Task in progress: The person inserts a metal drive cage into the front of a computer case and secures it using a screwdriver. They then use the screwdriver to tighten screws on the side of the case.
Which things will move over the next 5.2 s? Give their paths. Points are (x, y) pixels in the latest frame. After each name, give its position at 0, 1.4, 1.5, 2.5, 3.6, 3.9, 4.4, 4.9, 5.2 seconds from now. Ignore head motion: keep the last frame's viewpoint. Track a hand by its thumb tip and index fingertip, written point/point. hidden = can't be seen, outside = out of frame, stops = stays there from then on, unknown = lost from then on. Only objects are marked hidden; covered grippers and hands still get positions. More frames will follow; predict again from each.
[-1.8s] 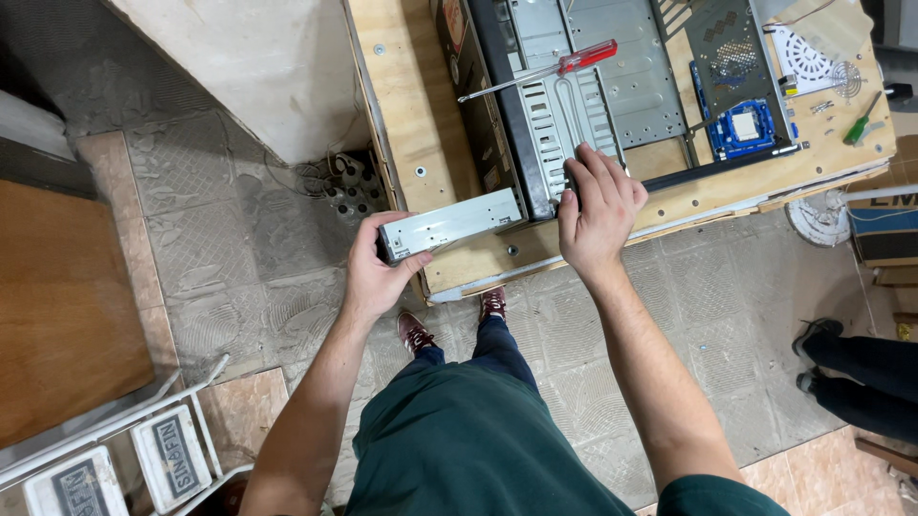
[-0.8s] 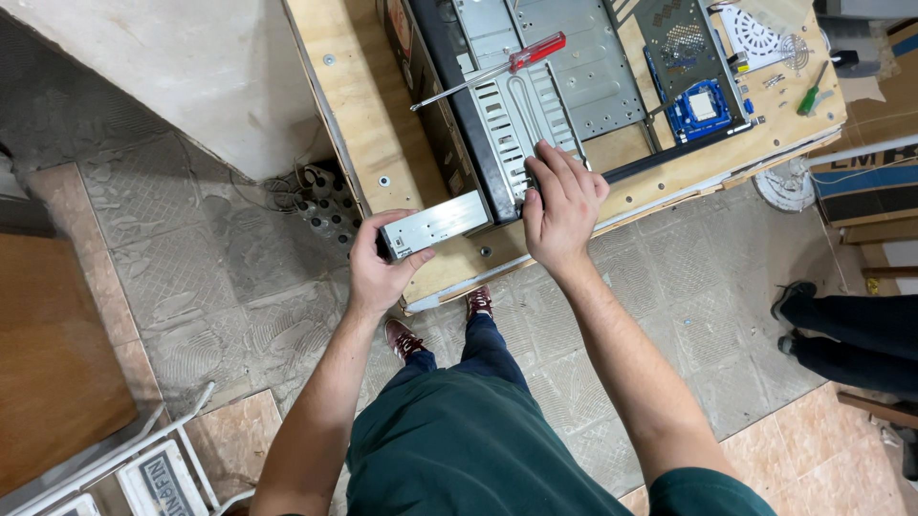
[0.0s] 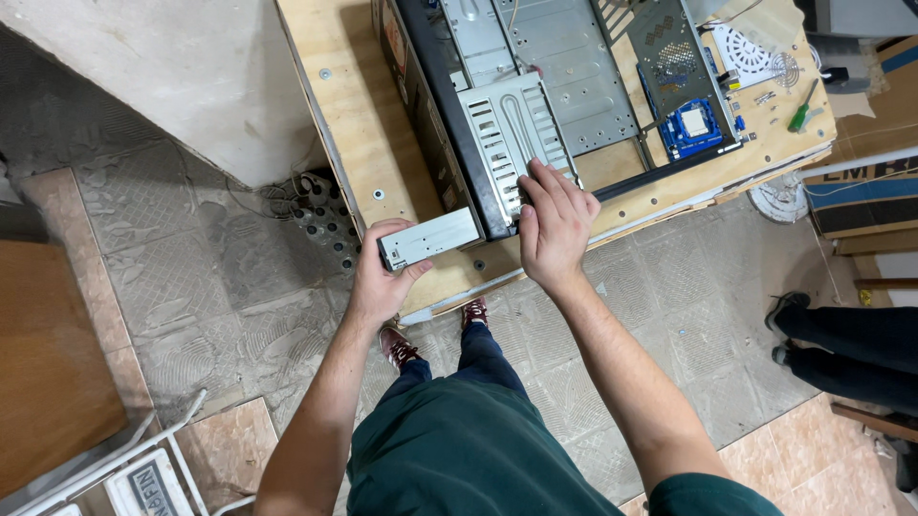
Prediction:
silver metal optical drive: (430, 238) (462, 227) (463, 225) hidden hidden hidden (464, 228) (450, 229) (434, 236)
left hand: (432, 261)/(402, 229) (492, 252)/(442, 179) (498, 251)/(441, 175) (522, 251)/(453, 203) (494, 253)/(456, 209) (482, 258)/(454, 215) (468, 250)/(454, 213) (457, 258)/(439, 214) (410, 273)/(390, 231)
right hand: (523, 206)/(518, 178) (566, 167)/(565, 143) (566, 168)/(566, 149) (571, 175)/(570, 173) (569, 174)/(575, 169) (566, 173)/(574, 164) (570, 173)/(574, 163) (566, 173)/(571, 162) (570, 167)/(569, 157)

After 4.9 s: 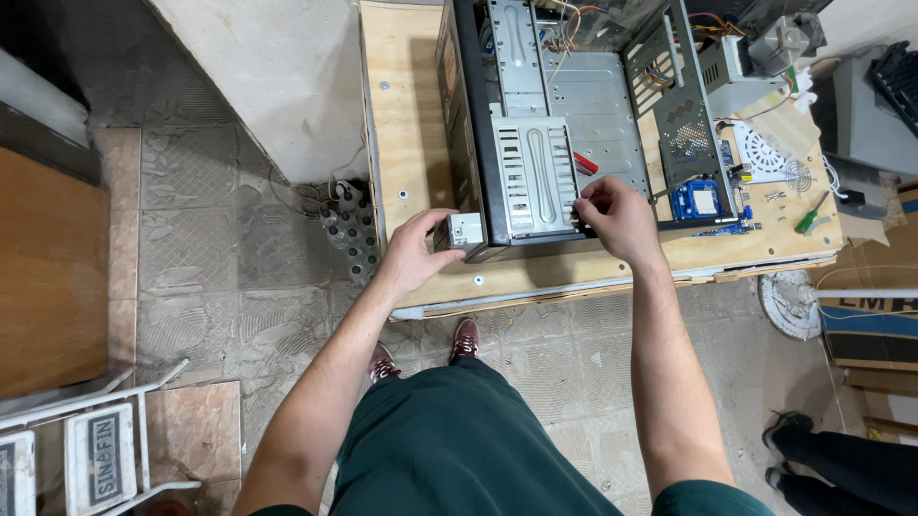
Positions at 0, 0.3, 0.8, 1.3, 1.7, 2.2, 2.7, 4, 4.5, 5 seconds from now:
silver metal optical drive: (462, 231) (446, 234) (360, 250) (339, 257) (344, 251) (354, 268) (357, 283) (432, 236) (442, 236) (447, 235)
left hand: (462, 259)/(455, 215) (416, 262)/(407, 220) (329, 290)/(313, 242) (319, 293)/(294, 252) (316, 284)/(290, 239) (259, 283)/(283, 235) (295, 318)/(304, 267) (411, 259)/(392, 226) (433, 263)/(414, 218) (444, 257)/(429, 213)
right hand: (577, 205)/(583, 197) (580, 199)/(582, 190) (383, 268)/(379, 208) (374, 264)/(369, 216) (374, 270)/(377, 218) (387, 223)/(389, 221) (376, 231)/(388, 248) (456, 214)/(455, 190) (580, 176)/(585, 167) (574, 183)/(573, 183)

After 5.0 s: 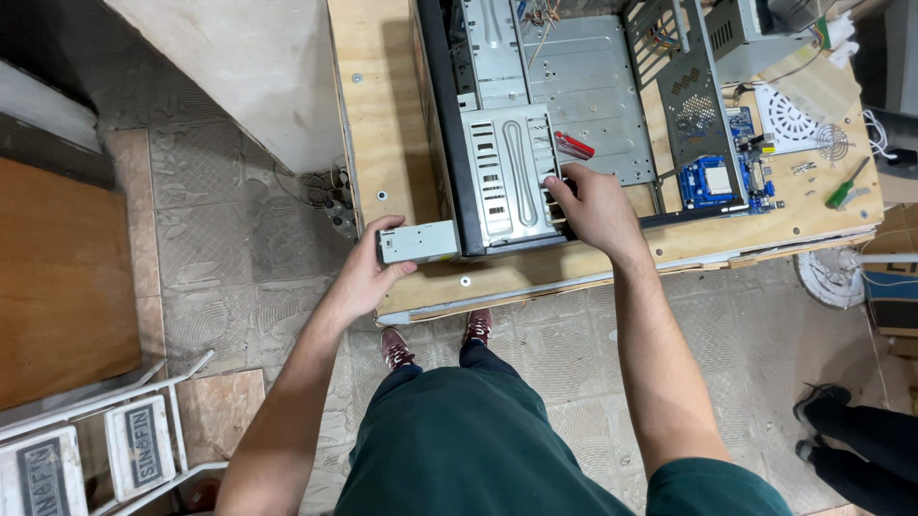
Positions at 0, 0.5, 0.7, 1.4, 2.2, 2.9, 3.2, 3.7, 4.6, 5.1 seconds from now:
silver metal optical drive: (419, 242) (444, 238) (447, 239) hidden hidden hidden hidden hidden (567, 213) (567, 213)
red-handled screwdriver: (568, 143) (568, 143) (568, 143) (568, 143) (568, 143) (568, 143) (568, 143) (568, 143) (582, 132) (542, 138)
left hand: (415, 267)/(399, 219) (482, 255)/(429, 195) (485, 253)/(435, 196) (475, 259)/(440, 211) (476, 272)/(444, 222) (397, 218)/(399, 210) (404, 218)/(405, 205) (406, 196)/(406, 192) (539, 174)/(542, 169) (533, 174)/(535, 171)
right hand: (552, 179)/(554, 176) (554, 185)/(558, 183) (558, 181)/(561, 191) (550, 190)/(566, 198) (555, 185)/(572, 203) (547, 181)/(567, 196) (551, 179)/(570, 194) (568, 165)/(576, 186) (620, 144)/(611, 149) (556, 144)/(558, 128)

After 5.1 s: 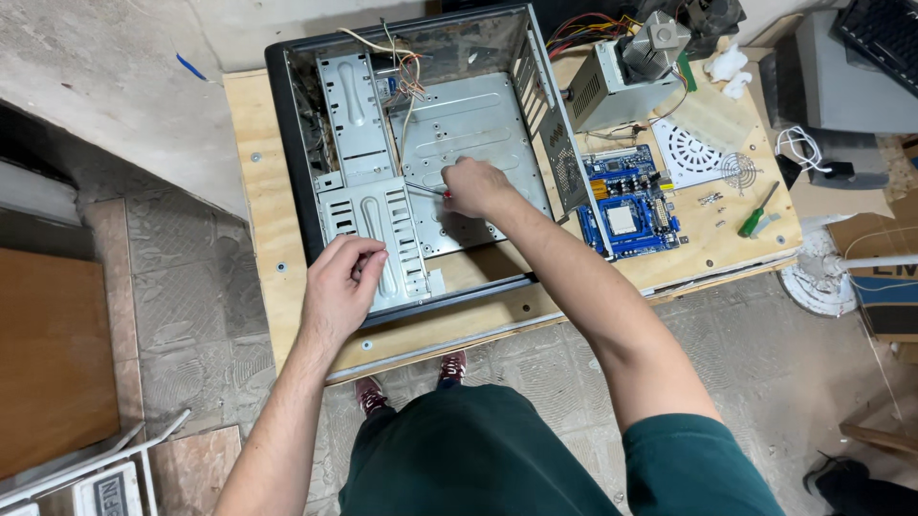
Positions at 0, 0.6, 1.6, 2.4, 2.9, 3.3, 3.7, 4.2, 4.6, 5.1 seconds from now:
red-handled screwdriver: (443, 195) (470, 184) (466, 193) (445, 203) stops
left hand: (381, 252)/(383, 248) (383, 259)/(382, 255) (392, 269)/(403, 267) (413, 285)/(417, 289) stops
right hand: (446, 204)/(450, 188) (488, 184)/(488, 183) (461, 209)/(466, 206) (448, 222)/(450, 219) stops

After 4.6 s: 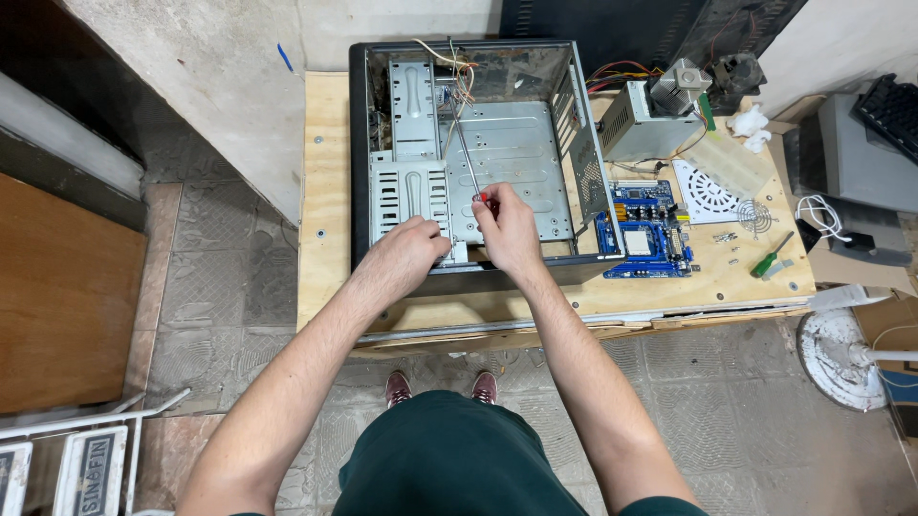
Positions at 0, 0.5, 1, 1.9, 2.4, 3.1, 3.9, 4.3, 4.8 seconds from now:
left hand: (434, 250)/(438, 256) (437, 254)/(437, 258) (441, 253)/(436, 255) (436, 257)/(433, 258) (436, 261)/(434, 260) (437, 258)/(435, 256) (436, 256)/(435, 256) (436, 255)/(434, 256) (423, 218)/(424, 210)

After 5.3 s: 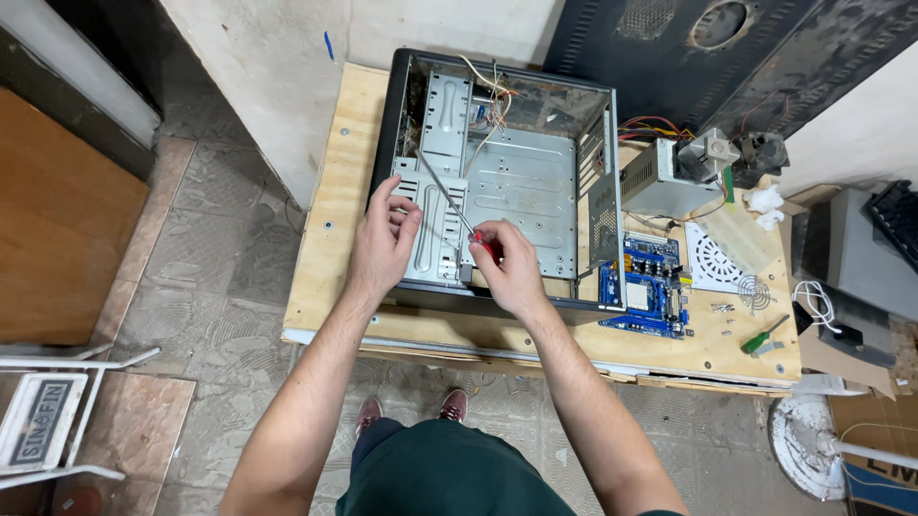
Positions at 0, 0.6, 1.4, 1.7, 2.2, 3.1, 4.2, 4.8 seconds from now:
red-handled screwdriver: (470, 228) (514, 236) (457, 219) stops
left hand: (414, 212)/(396, 179) (434, 234)/(428, 232) (447, 266)/(448, 261) (446, 268)/(450, 264) (444, 268)/(448, 264) (448, 260)/(449, 243) (455, 301)/(440, 262) (451, 295)/(439, 264)
right hand: (476, 242)/(477, 231) (523, 245)/(536, 214) (455, 207)/(461, 154) (454, 208)/(459, 155) (455, 207)/(461, 153) (459, 211)/(467, 163) (479, 207)/(489, 159) (473, 203)/(483, 161)

